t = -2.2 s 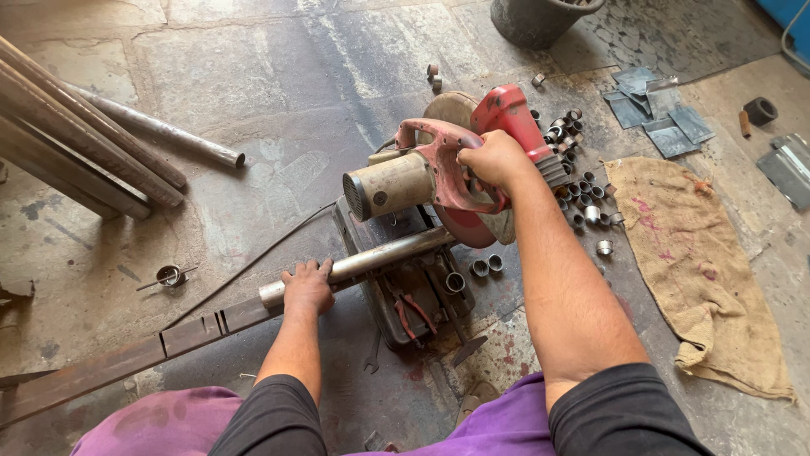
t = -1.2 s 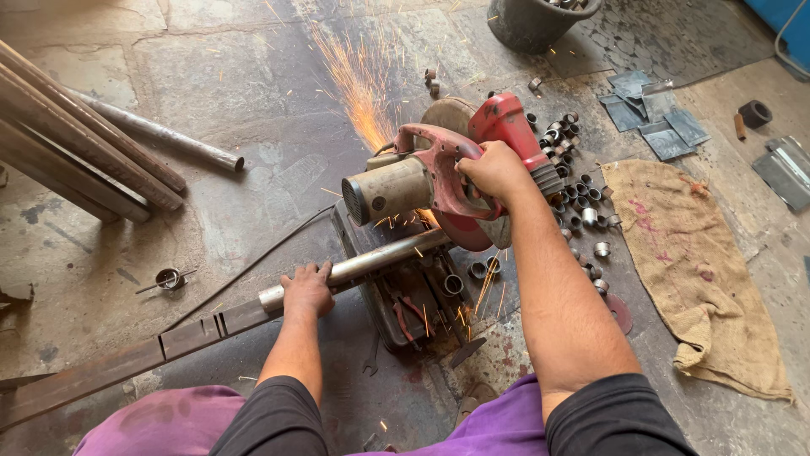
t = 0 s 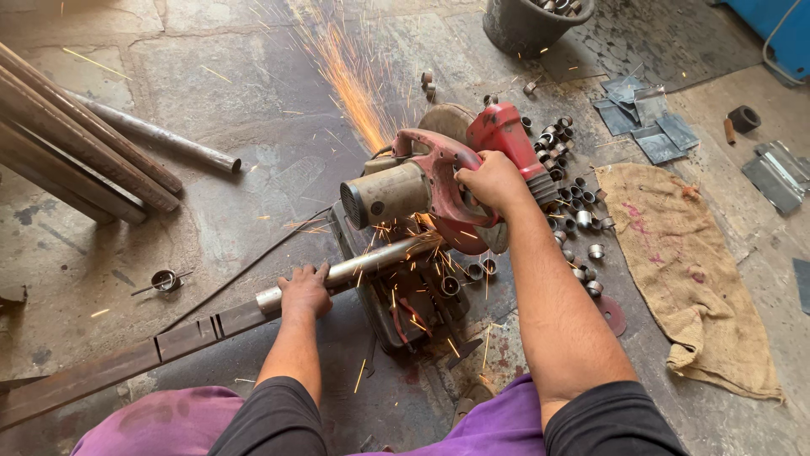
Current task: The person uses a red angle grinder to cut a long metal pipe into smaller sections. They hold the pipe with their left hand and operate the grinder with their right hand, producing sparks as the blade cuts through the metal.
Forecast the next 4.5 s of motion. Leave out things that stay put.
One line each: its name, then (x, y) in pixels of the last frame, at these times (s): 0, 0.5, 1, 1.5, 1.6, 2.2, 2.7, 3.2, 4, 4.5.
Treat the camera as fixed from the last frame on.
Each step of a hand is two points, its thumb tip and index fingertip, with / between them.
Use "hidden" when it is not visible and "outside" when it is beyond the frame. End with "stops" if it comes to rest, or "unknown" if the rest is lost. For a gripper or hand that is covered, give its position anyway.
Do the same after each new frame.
red chop saw (grinder): (449, 182) (449, 185) (449, 188) (447, 194) (448, 196) (447, 202) (447, 207) (446, 212) stops
right hand: (459, 177)/(464, 174) (460, 182)/(464, 179) (459, 190)/(467, 185) (460, 196)/(467, 189) (461, 198)/(468, 191) (462, 207)/(470, 201) (462, 215)/(470, 208) (462, 222)/(471, 213) stops

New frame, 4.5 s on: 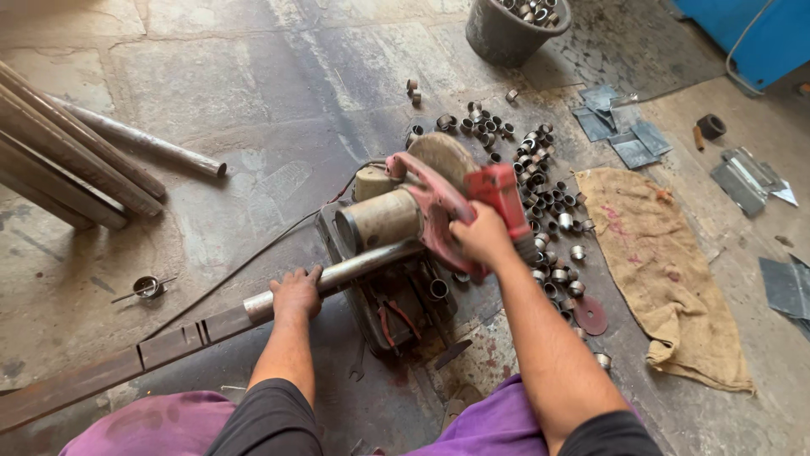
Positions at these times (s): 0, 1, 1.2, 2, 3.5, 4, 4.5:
shiny metal pipe: (337, 275) (407, 300) (373, 289) (351, 286) (337, 272) (351, 266) (349, 264)
red chop saw (grinder): (435, 213) (433, 169) (436, 171) (433, 172) (425, 157) (428, 160) (429, 164)
left hand: (311, 297)/(319, 268) (373, 303)/(390, 286) (336, 294)/(358, 278) (321, 301)/(337, 276) (308, 298)/(313, 262) (323, 291)/(317, 256) (322, 286)/(321, 263)
right hand: (453, 227)/(459, 215) (438, 155)/(444, 153) (438, 157)/(445, 154) (436, 157)/(443, 154) (427, 132)/(437, 133) (432, 140)/(439, 140) (435, 147)/(440, 149)

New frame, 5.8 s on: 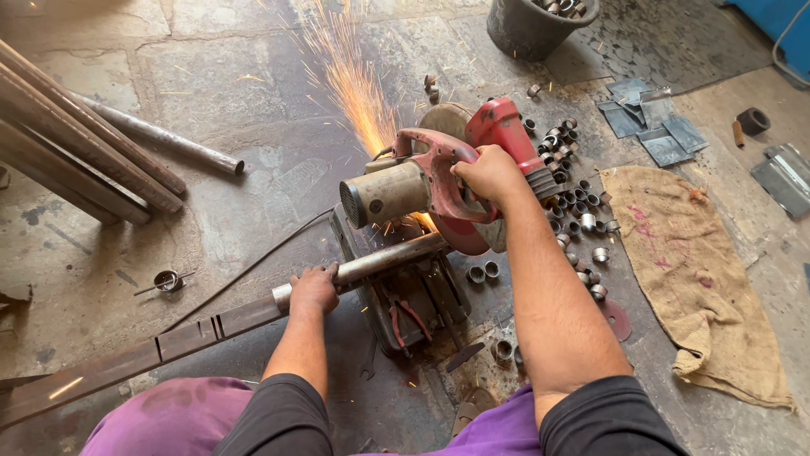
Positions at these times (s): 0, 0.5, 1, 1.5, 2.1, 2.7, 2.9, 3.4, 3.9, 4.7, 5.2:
red chop saw (grinder): (448, 180) (448, 180) (449, 183) (449, 187) (450, 192) (449, 197) (450, 199) (450, 203) (449, 207) (450, 214) (450, 216)
right hand: (456, 171)/(463, 173) (456, 172)/(462, 171) (463, 186)/(465, 176) (462, 188)/(466, 180) (463, 194)/(465, 186) (464, 201)/(466, 187) (463, 204)/(466, 189) (463, 214)/(466, 194) (463, 221)/(466, 201) (465, 232)/(470, 211) (466, 236)/(471, 213)

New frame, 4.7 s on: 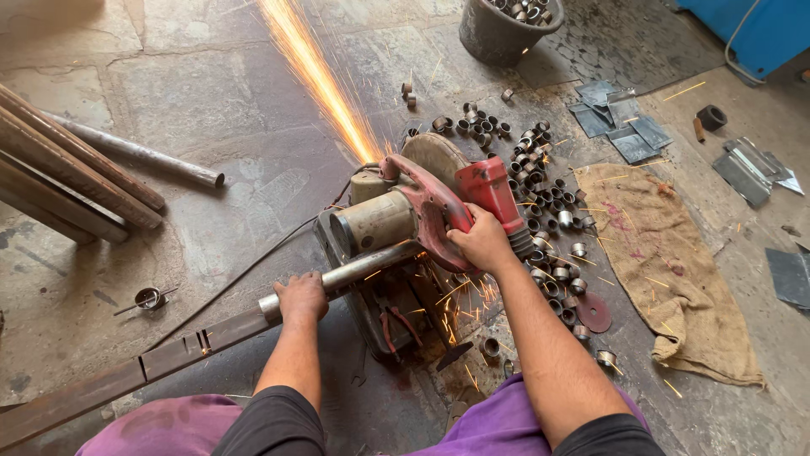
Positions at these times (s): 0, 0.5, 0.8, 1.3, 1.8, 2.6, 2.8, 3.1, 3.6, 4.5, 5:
shiny metal pipe: (342, 276) (341, 277) (343, 279) (351, 274) (354, 278) (363, 279) (358, 269) (358, 269) (356, 271) stops
red chop saw (grinder): (434, 215) (434, 217) (436, 218) (434, 189) (430, 171) (430, 172) (429, 173) (429, 173) (429, 184) (430, 191) (428, 193)
left hand: (313, 296)/(317, 281) (313, 295)/(319, 279) (313, 297)/(319, 275) (310, 298)/(312, 274) (314, 304)/(328, 277) (320, 306)/(326, 278) (319, 297)/(326, 266) (329, 297)/(329, 268) (328, 296)/(333, 268) (321, 291)/(333, 270) (318, 293)/(323, 277)
right hand: (449, 233)/(454, 211) (451, 237)/(454, 214) (452, 239)/(454, 218) (449, 192)/(446, 180) (437, 159)/(438, 155) (433, 160)/(434, 156) (434, 162)/(434, 157) (436, 165)/(435, 161) (441, 183)/(441, 180) (442, 190)/(442, 185) (442, 193)/(443, 187)

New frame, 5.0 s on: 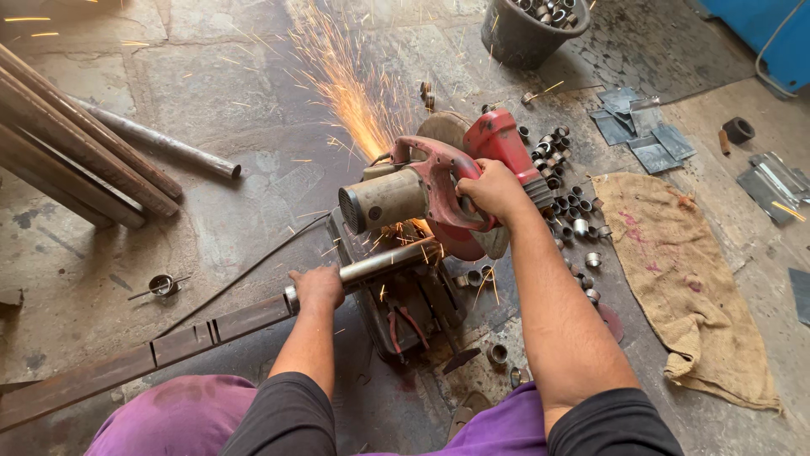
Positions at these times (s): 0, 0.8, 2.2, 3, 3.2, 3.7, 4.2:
red chop saw (grinder): (447, 189) (446, 196) (447, 212) (448, 215) (448, 215) (452, 220) (454, 222)
left hand: (328, 288)/(334, 272) (326, 289)/(333, 284) (329, 293)/(333, 287) (330, 286)/(336, 277) (330, 287)/(336, 277) (335, 290)/(336, 279) (342, 300)/(336, 280)
right hand: (461, 190)/(463, 184) (461, 199)/(463, 189) (463, 225)/(465, 208) (464, 232)/(468, 214) (465, 234)/(468, 217) (469, 239)/(474, 223) (472, 244)/(477, 226)

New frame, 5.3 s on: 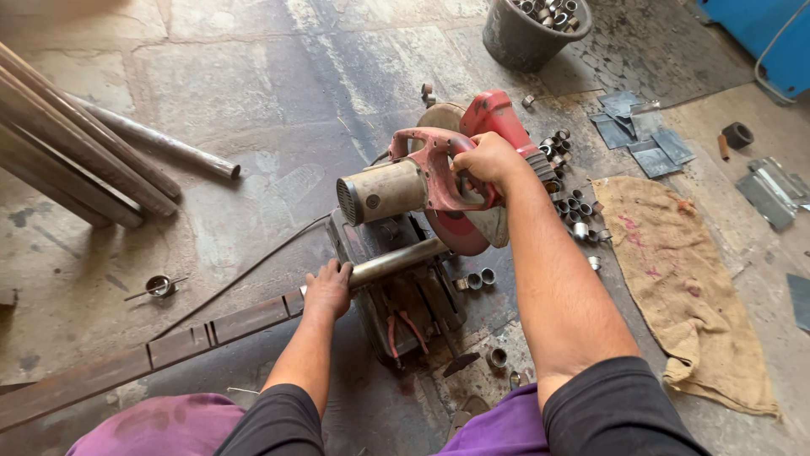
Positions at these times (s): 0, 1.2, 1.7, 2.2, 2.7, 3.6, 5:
red chop saw (grinder): (445, 176) (444, 186) (444, 188) (445, 194) (445, 198) (445, 207) (447, 223)
right hand: (455, 167)/(455, 165) (456, 187)/(459, 182) (455, 188)/(457, 183) (457, 193)/(460, 189) (459, 200)/(461, 193) (460, 218)/(462, 204) (462, 242)/(466, 226)

